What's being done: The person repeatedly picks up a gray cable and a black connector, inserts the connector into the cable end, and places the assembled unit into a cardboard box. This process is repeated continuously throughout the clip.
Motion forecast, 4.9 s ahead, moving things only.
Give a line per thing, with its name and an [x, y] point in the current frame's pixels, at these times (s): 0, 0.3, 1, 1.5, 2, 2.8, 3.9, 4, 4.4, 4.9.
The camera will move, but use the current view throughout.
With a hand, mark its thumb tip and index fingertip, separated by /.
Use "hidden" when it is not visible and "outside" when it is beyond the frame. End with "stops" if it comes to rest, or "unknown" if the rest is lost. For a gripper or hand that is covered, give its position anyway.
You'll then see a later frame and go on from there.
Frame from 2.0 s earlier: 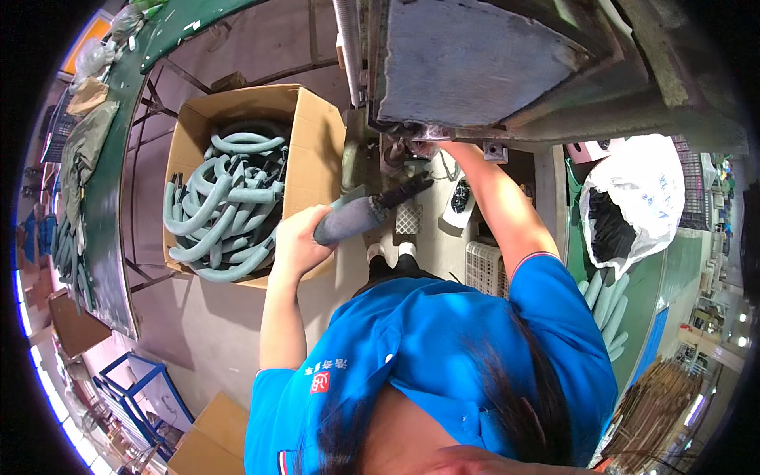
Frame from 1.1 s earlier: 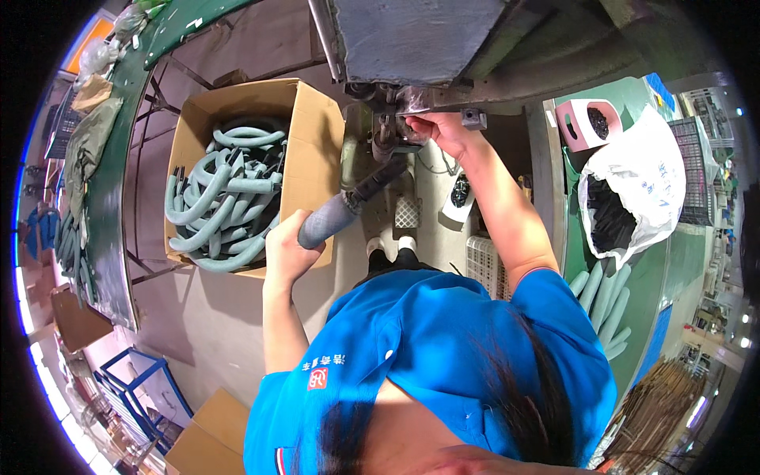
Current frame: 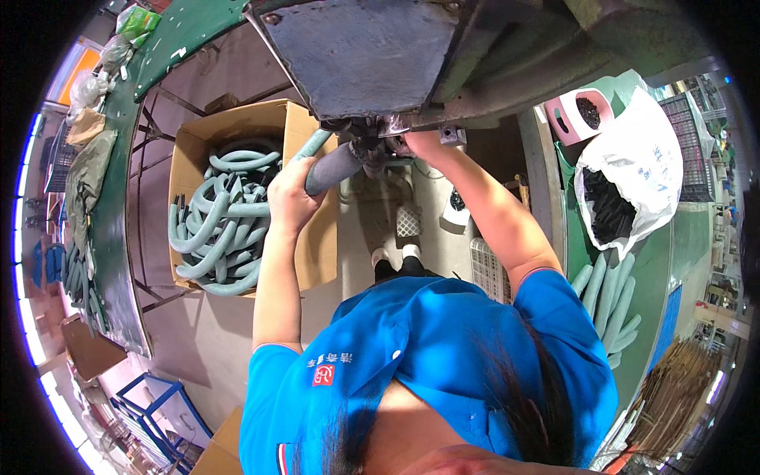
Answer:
gray curved padded tube: [327, 172] [330, 174] [327, 166] [326, 194] [303, 256] [356, 283] [426, 271] [424, 272] [416, 272] [422, 261]
black plastic connector: hidden hidden hidden hidden hidden hidden hidden hidden [553, 201] [449, 263]
left hand: [322, 181]/[316, 163] [328, 191]/[323, 178] [321, 179]/[317, 166] [323, 205]/[317, 193] [304, 275]/[298, 262] [350, 292]/[350, 275] [363, 283]/[353, 258] [346, 289]/[332, 262] [291, 284]/[285, 263] [387, 234]/[364, 184]
right hand: [394, 120]/[396, 112] [400, 118]/[404, 119] [396, 113]/[395, 125] [451, 151]/[443, 147] [383, 122]/[374, 107] [428, 222]/[396, 248] [582, 195]/[589, 193] [581, 193]/[592, 195] [551, 207]/[548, 197] [432, 296]/[413, 265]

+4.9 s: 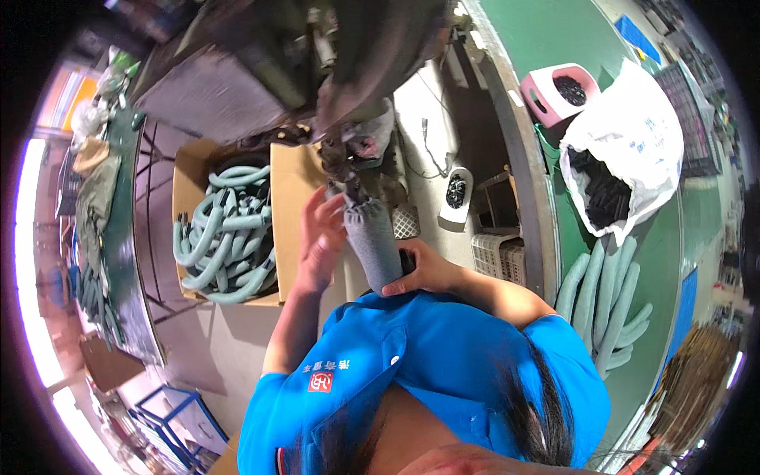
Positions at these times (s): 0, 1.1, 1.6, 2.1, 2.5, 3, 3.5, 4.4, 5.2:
gray curved padded tube: [378, 259] [347, 277] [344, 290] [355, 283] [325, 228] [295, 177] [295, 170] [296, 165] [316, 296]
black plastic connector: [406, 260] [423, 243] [400, 250] [386, 257] [374, 197] [340, 144] [345, 139] [350, 134] [360, 294]
left hand: [336, 235]/[320, 190] [370, 296]/[362, 259] [366, 315]/[364, 279] [374, 311]/[376, 269] [326, 248]/[319, 215] [292, 193]/[286, 175] [293, 192]/[290, 177] [294, 181]/[289, 172] [309, 297]/[313, 281]
right hand: [387, 294]/[371, 263] [426, 246]/[401, 235] [404, 253]/[391, 249] [380, 247]/[396, 255] [370, 172]/[373, 196] [343, 124]/[343, 119] [347, 114]/[348, 123] [351, 114]/[357, 126] [346, 273]/[347, 280]

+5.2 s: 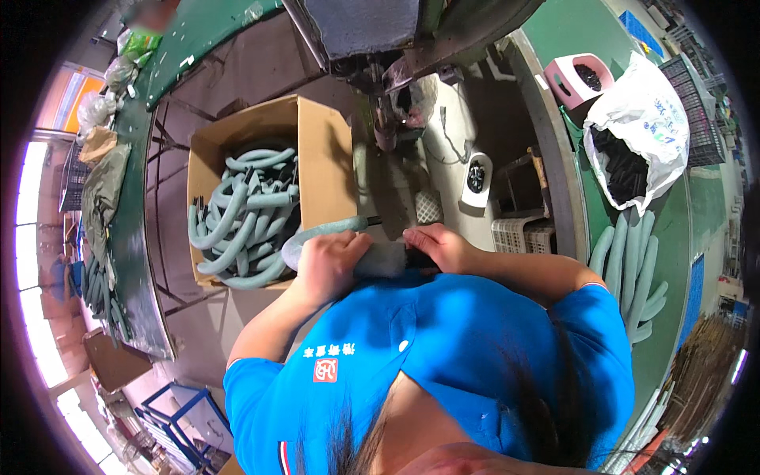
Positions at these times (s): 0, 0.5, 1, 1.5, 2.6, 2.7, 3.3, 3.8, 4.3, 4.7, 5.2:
gray curved padded tube: [370, 260] [295, 218] [199, 185] hidden hidden hidden hidden hidden hidden hidden hidden
gray curved padded tube: hidden hidden hidden [647, 290] [528, 261] [499, 244] [476, 250] [486, 257] [452, 281] [391, 236] [347, 137]
black plastic connector: [418, 256] [351, 190] hidden hidden hidden hidden hidden hidden hidden hidden hidden
black plastic connector: hidden hidden hidden hidden hidden hidden hidden [583, 244] [527, 259] [453, 214] [401, 111]
left hand: [362, 263]/[369, 243] [283, 223]/[292, 198] [264, 146]/[250, 106] [424, 256]/[428, 237] [524, 273]/[531, 219] [498, 274]/[502, 230] [481, 276]/[471, 239] [475, 272]/[494, 239] [440, 296]/[452, 270] [385, 245]/[384, 224] [335, 151]/[336, 130]
right hand: [407, 233]/[402, 244] [462, 203]/[453, 228] [503, 229]/[498, 242] [630, 271]/[636, 271] [583, 219]/[581, 204] [596, 181]/[596, 172] [608, 164]/[608, 159] [592, 251]/[570, 249] [531, 250]/[523, 257] [453, 185]/[457, 206] [412, 91]/[410, 81]

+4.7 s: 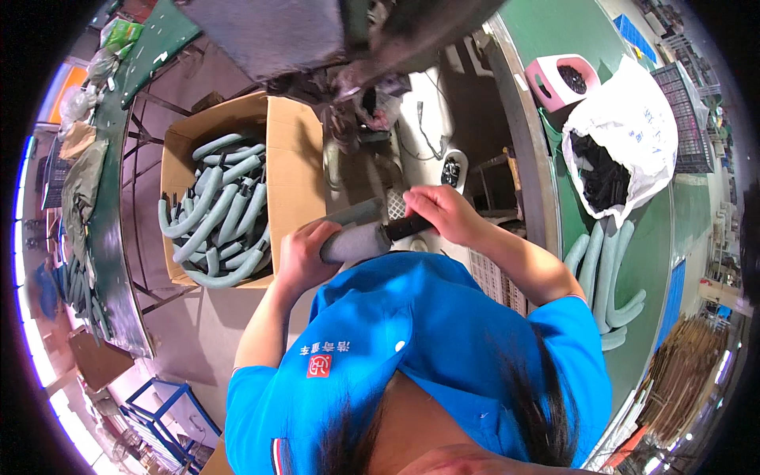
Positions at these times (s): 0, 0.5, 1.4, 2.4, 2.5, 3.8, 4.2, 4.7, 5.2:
gray curved padded tube: [347, 246] [303, 142] [297, 189] [291, 213] [291, 213] [294, 148] [299, 146] [303, 139] [301, 137]
black plastic connector: [408, 226] [361, 113] [361, 161] [340, 165] [339, 165] [346, 115] [356, 113] [355, 103] [354, 104]
left hand: [341, 254]/[339, 233] [292, 156]/[292, 135] [289, 200]/[291, 181] [288, 231]/[282, 212] [289, 232]/[282, 213] [291, 170]/[287, 146] [299, 162]/[293, 148] stops
right hand: [408, 196]/[414, 217] [373, 91]/[372, 81] [360, 87]/[364, 85] [350, 101]/[350, 105] [349, 100]/[349, 104] [353, 79]/[355, 76] [365, 79]/[364, 77] [360, 70]/[368, 71] [357, 69]/[356, 73]

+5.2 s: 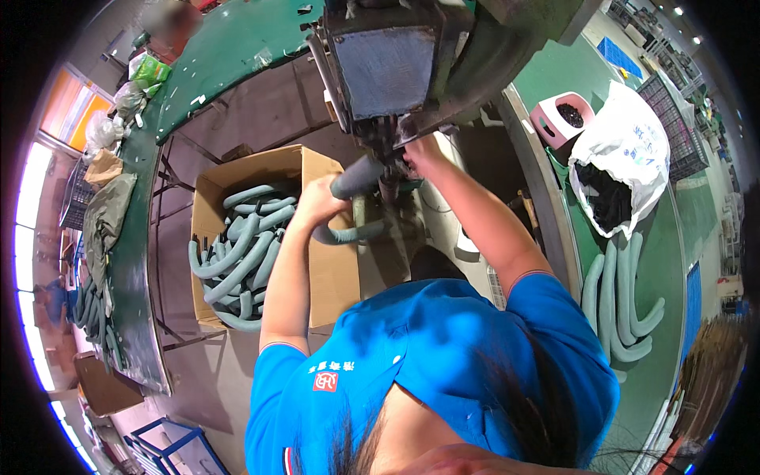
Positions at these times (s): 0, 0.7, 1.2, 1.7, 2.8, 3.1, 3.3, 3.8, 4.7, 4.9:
gray curved padded tube: [350, 182] [312, 260] [339, 245] [382, 271] [444, 267] [450, 288] [482, 271] [499, 270] [462, 252] [464, 257]
black plastic connector: [393, 154] [347, 215] [387, 201] [454, 250] [304, 215] [361, 204] [397, 199] [409, 198] hidden hidden
left hand: [346, 200]/[343, 187] [316, 281]/[310, 267] [340, 265]/[335, 247] [376, 288]/[380, 263] [363, 261]/[356, 254] [346, 242]/[345, 238] [471, 235]/[444, 178] [531, 238]/[504, 189] [492, 270]/[463, 203] [469, 294]/[475, 221]
right hand: [396, 123]/[393, 128] [393, 156]/[390, 151] [414, 136]/[408, 149] [498, 184]/[449, 207] [510, 234]/[510, 222] [491, 288]/[477, 262] [468, 299]/[462, 282] [468, 310]/[461, 290] [461, 310]/[448, 269] [556, 202]/[557, 202]

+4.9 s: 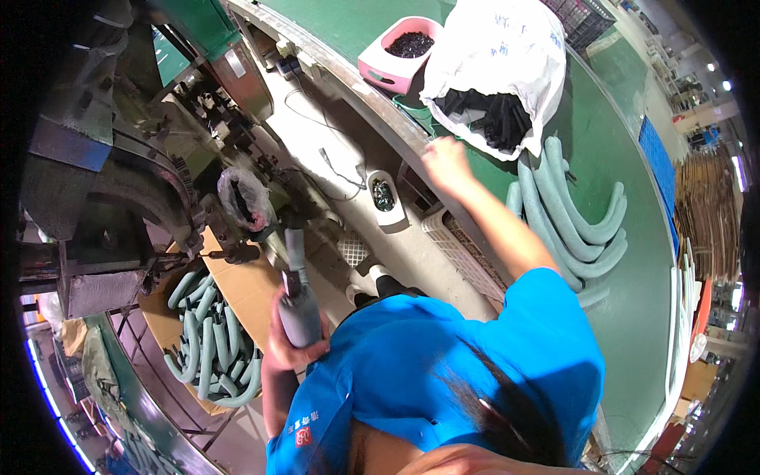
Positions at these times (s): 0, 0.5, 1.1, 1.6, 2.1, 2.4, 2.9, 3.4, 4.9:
gray curved padded tube: [302, 323] [299, 307] [300, 331] [301, 340] [296, 337] [256, 307] [209, 282] [212, 278] [259, 337]
black plastic connector: hidden hidden [321, 288] [311, 302] [295, 312] [262, 267] [228, 232] [237, 226] [291, 310]
left hand: [328, 350]/[295, 281] [319, 318]/[299, 295] [317, 338]/[306, 323] [315, 353]/[303, 331] [311, 353]/[295, 328] [260, 321]/[244, 312] [213, 293]/[203, 292] [217, 292]/[207, 292] [251, 349]/[243, 338]
right hand: [427, 155]/[430, 153] [491, 104]/[497, 103] [318, 300]/[311, 292] [303, 303]/[313, 299] [273, 298]/[296, 304] [242, 242]/[257, 259] [213, 212]/[221, 219] [224, 207]/[234, 217] [269, 294]/[284, 304]

